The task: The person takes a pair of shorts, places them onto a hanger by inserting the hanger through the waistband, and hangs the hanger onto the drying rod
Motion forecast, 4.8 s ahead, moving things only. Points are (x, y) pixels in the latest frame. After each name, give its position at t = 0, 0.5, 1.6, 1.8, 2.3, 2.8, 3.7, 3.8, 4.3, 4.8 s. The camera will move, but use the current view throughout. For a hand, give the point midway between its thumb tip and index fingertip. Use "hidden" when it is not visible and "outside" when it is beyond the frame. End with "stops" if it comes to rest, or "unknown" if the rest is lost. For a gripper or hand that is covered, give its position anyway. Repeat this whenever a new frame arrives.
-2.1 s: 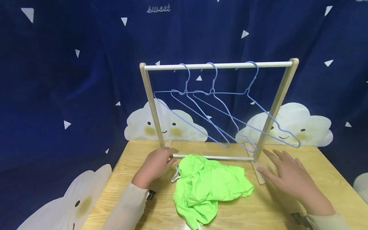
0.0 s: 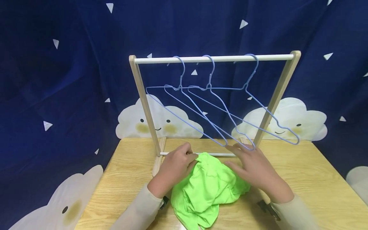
neon green shorts: (207, 187) (208, 191) (208, 194) (207, 195) (208, 194) (215, 197) (232, 196) (233, 196) (236, 190) (231, 187)
left hand: (198, 159) (204, 164) (208, 174) (204, 168) (200, 162) (203, 166) (201, 168) (201, 167) (184, 165) (169, 158)
right hand: (227, 154) (216, 157) (217, 163) (219, 163) (221, 166) (227, 166) (254, 162) (256, 162) (270, 158) (278, 156)

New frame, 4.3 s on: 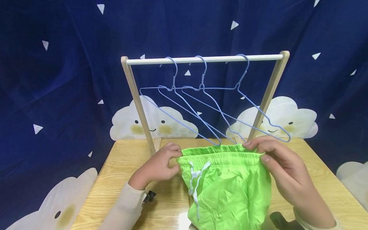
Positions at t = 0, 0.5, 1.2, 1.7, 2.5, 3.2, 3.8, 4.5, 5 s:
neon green shorts: (229, 188) (224, 185) (220, 188) (213, 189) (208, 190) (202, 192) (195, 197) (197, 199) (197, 200)
left hand: (179, 165) (163, 158) (156, 162) (159, 166) (157, 165) (152, 159) (156, 160) (159, 163) (160, 163)
right hand: (261, 155) (269, 154) (271, 158) (266, 167) (253, 172) (244, 183) (230, 201) (215, 124) (196, 118)

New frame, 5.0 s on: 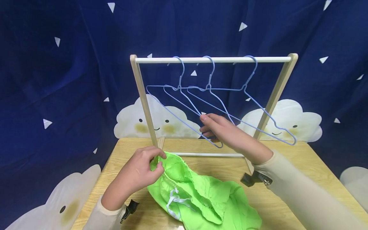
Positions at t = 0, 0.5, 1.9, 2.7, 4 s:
blue wire hanger: (181, 90) (180, 90) (213, 94) (233, 139) (215, 161)
right hand: (202, 118) (200, 125) (232, 135) (258, 173) (251, 189)

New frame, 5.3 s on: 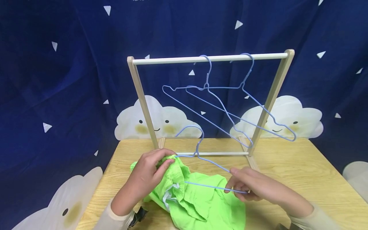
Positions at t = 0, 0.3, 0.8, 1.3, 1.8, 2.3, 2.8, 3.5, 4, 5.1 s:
neon green shorts: (193, 197) (191, 197) (188, 196) (185, 196) (182, 194) (182, 194) (188, 190) (191, 190) (192, 193) (203, 195)
blue wire hanger: (197, 157) (189, 161) (183, 157) (183, 157) (179, 155) (173, 153) (172, 151) (175, 153) (180, 156) (204, 156)
left hand: (176, 158) (181, 161) (175, 158) (176, 158) (173, 157) (167, 154) (165, 153) (168, 153) (174, 157) (170, 158)
right hand: (232, 181) (228, 184) (235, 163) (199, 208) (208, 205) (233, 189) (247, 172) (250, 165) (231, 171) (233, 172)

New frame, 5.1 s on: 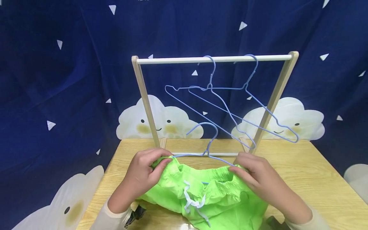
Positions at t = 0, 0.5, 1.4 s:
neon green shorts: (206, 195) (207, 194) (215, 141)
blue wire hanger: (206, 156) (206, 149) (203, 80)
left hand: (173, 158) (171, 154) (167, 147)
right hand: (235, 172) (249, 171) (240, 113)

